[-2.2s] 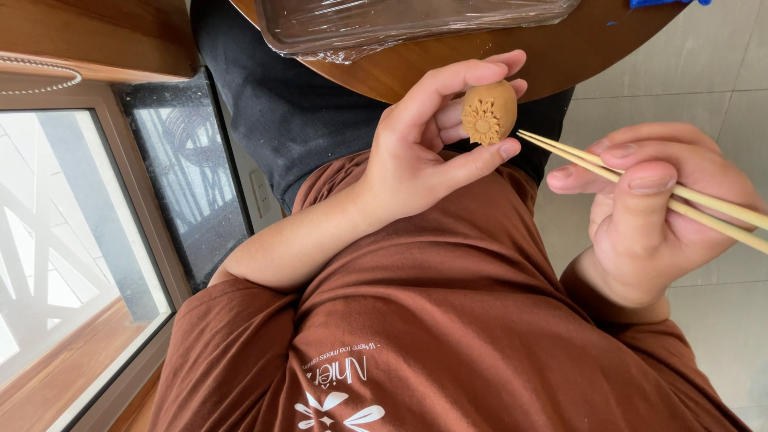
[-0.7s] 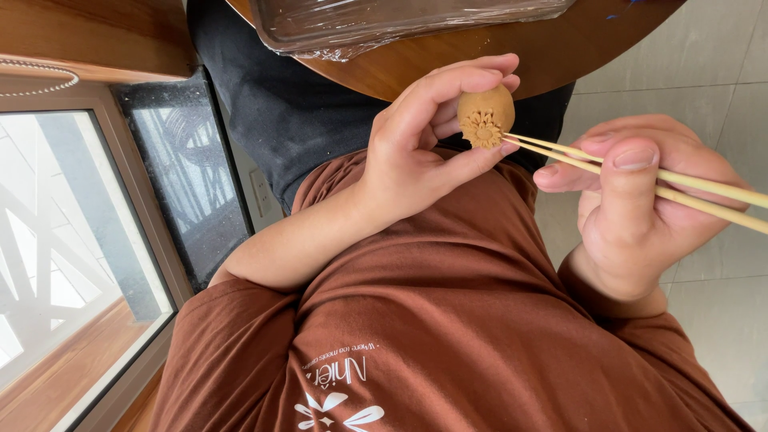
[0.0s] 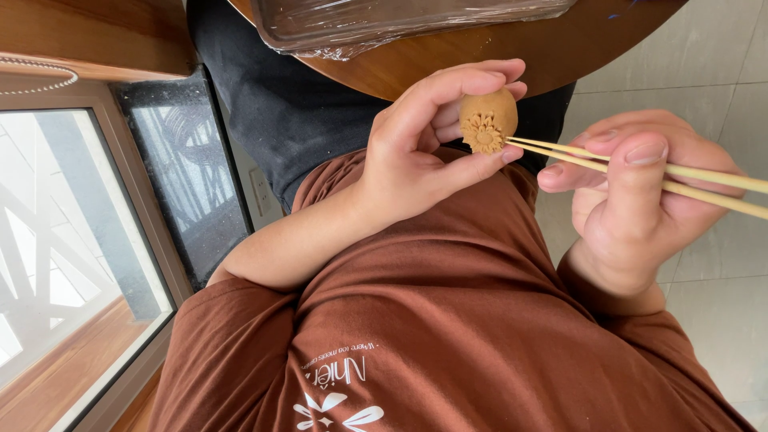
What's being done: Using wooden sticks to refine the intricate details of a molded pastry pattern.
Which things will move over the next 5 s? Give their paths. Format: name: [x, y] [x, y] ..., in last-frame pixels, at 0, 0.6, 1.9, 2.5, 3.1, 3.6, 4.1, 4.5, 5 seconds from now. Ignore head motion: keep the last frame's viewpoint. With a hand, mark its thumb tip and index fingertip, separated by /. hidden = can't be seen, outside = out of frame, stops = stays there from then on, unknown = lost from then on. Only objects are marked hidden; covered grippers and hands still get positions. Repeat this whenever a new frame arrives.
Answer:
flower-patterned brown pastry: [488, 120] [490, 123] [491, 125] [488, 121] [477, 107] [478, 106] [478, 103] [482, 103] [479, 92]
pair of pointed wooden sticks: [648, 176] [649, 167] [652, 185] [651, 183] [620, 398] [620, 399] [621, 400] outside outside
left hand: [515, 163]/[496, 87] [517, 165]/[501, 88] [519, 166]/[503, 89] [515, 161]/[496, 85] [503, 147]/[483, 74] [504, 147]/[483, 73] [505, 141]/[489, 69] [500, 141]/[485, 68] [496, 131]/[489, 57]
right hand: [643, 134]/[601, 149] [640, 131]/[595, 147] [652, 150]/[622, 155] [656, 147]/[611, 157] [674, 398]/[651, 379] unknown

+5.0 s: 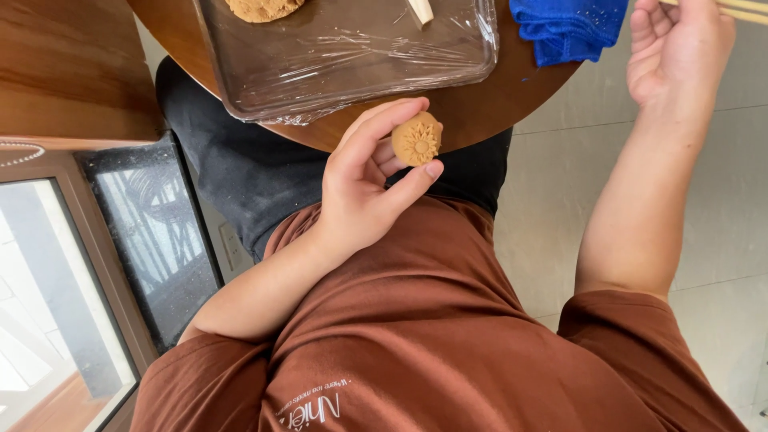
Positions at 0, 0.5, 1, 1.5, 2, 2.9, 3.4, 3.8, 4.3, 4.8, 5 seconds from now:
flower-patterned brown pastry: [416, 139] [425, 143] [429, 149] [429, 150] [429, 153] [428, 155] [424, 152] stops
pair of pointed wooden sticks: [727, 6] [643, 71] [571, 203] [568, 207] [560, 203] [558, 204] [575, 202] [567, 197] [556, 192] stops
left hand: [435, 170]/[420, 112] [447, 177]/[427, 106] [450, 182]/[430, 108] [449, 184]/[432, 111] [448, 186]/[431, 114] [449, 186]/[431, 116] [447, 185]/[427, 120] [449, 184]/[420, 129] stops
right hand: outside [673, 85]/[649, 70] [565, 186]/[542, 171] [554, 185]/[528, 176] [547, 180]/[520, 174] [545, 182]/[521, 175] [582, 184]/[562, 171] [551, 165]/[531, 171] [538, 160]/[519, 175] [534, 156]/[510, 166] [532, 156]/[508, 166]

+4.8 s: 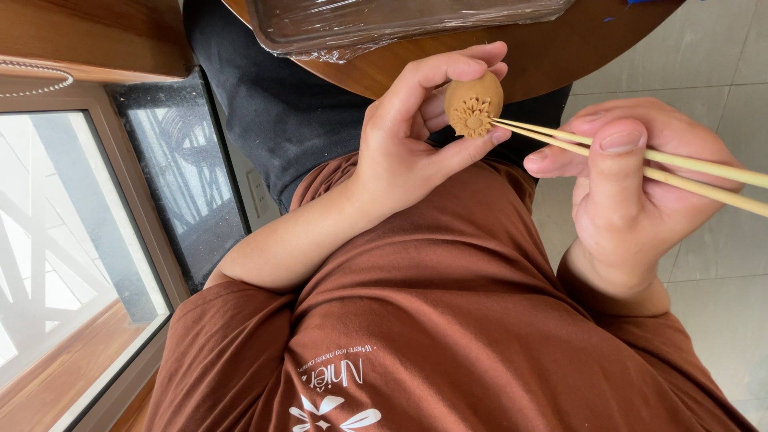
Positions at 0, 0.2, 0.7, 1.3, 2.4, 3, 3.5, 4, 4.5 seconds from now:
flower-patterned brown pastry: [474, 104] [474, 105] [476, 111] [477, 115] [479, 111] [476, 108] [455, 68] [506, 43] [513, 46]
pair of pointed wooden sticks: [638, 161] [639, 161] [639, 162] [641, 163] [648, 163] [658, 163] outside outside outside
left hand: [503, 142]/[480, 75] [502, 143]/[479, 76] [503, 154]/[480, 81] [505, 159]/[481, 86] [507, 157]/[486, 80] [503, 150]/[481, 75] [471, 100]/[468, 28] [506, 93]/outside [520, 92]/outside
right hand: [621, 116]/[580, 128] [618, 116]/[577, 128] [631, 118]/[587, 142] [624, 121]/[587, 136] [634, 120]/[595, 137] [658, 119]/[608, 139] outside unknown

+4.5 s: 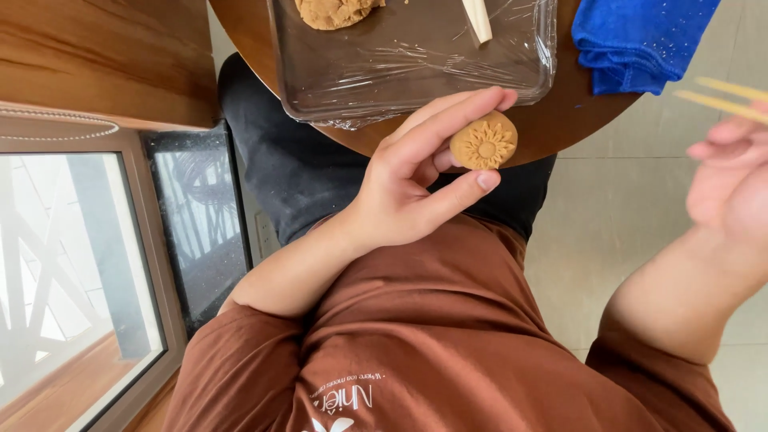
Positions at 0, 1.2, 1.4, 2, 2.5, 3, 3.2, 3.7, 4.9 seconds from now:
flower-patterned brown pastry: [484, 142] [494, 170] [492, 171] [493, 170] [493, 173] [494, 174] [492, 173] [482, 160] [483, 166]
pair of pointed wooden sticks: [744, 102] [651, 251] [647, 260] [639, 254] [637, 255] [636, 256] [641, 253] [648, 236] [632, 222]
left hand: [491, 176]/[495, 97] [500, 208]/[505, 132] [501, 208]/[502, 132] [502, 206]/[503, 133] [504, 208]/[505, 135] [502, 211]/[503, 136] [500, 211]/[500, 139] [501, 194]/[483, 143] [504, 199]/[483, 149]
right hand: outside/[752, 101] [654, 243]/[619, 216] [650, 249]/[613, 221] [638, 239]/[610, 219] [633, 238]/[602, 219] [632, 237]/[603, 216] [648, 243]/[620, 217] [650, 215]/[614, 206] [629, 194]/[598, 196]

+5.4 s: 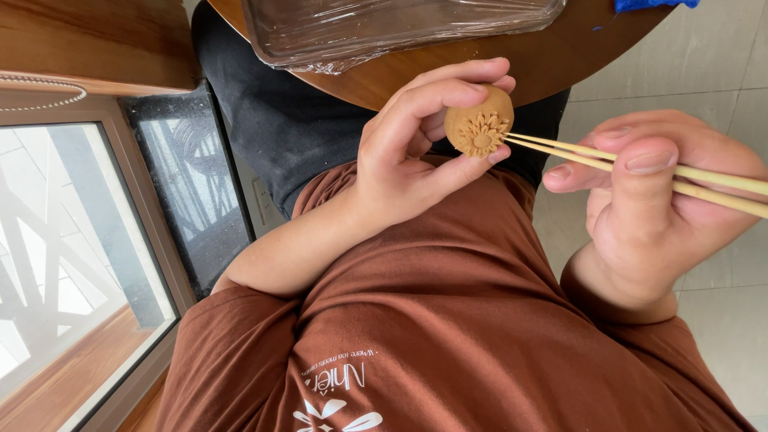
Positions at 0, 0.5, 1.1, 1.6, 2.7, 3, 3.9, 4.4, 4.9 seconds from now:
flower-patterned brown pastry: [479, 120] [480, 125] [480, 130] [480, 132] [481, 131] [480, 130] [461, 102] [463, 105] [456, 96]
pair of pointed wooden sticks: [654, 173] [656, 174] [654, 171] [652, 169] [653, 171] [654, 170] outside [735, 45] [744, 68]
left hand: [506, 159]/[480, 97] [504, 165]/[481, 103] [506, 169]/[483, 108] [505, 170]/[483, 110] [507, 169]/[485, 108] [506, 169]/[484, 108] [483, 132]/[467, 74] [484, 136]/[470, 76] [470, 132]/[457, 61]
right hand: [650, 138]/[611, 145] [656, 135]/[609, 146] [654, 134]/[607, 147] [651, 131]/[609, 147] [659, 133]/[614, 154] [662, 129]/[613, 153] outside/[754, 19] [765, 9]/[739, 14] outside/[739, 51]

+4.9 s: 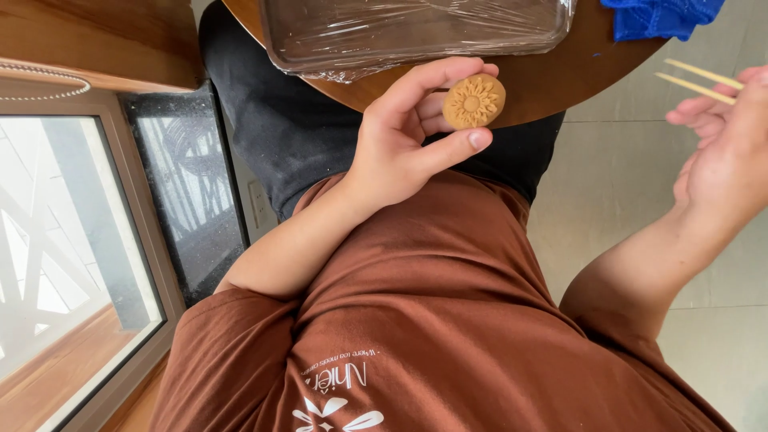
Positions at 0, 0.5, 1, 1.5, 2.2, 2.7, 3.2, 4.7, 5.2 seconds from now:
flower-patterned brown pastry: [474, 102] [489, 117] [476, 106] [460, 116] [474, 104] [476, 121] [476, 122] [468, 110] [467, 107]
pair of pointed wooden sticks: [738, 92] [672, 108] [672, 79] [668, 31] [647, 169] [627, 187] [624, 183] [664, 172] [648, 167]
left hand: [486, 138]/[476, 69] [499, 159]/[494, 83] [486, 145]/[477, 69] [466, 163]/[456, 79] [476, 146]/[470, 60] [483, 169]/[476, 88] [483, 172]/[475, 88] [480, 154]/[460, 86] [483, 151]/[456, 84]
right hand: [762, 79]/[733, 77] [554, 90]/[560, 97] [566, 53]/[561, 70] outside/[557, 38] [659, 165]/[646, 145] [636, 186]/[633, 165] [632, 181]/[633, 161] [695, 157]/[657, 147] [644, 136]/[622, 138]

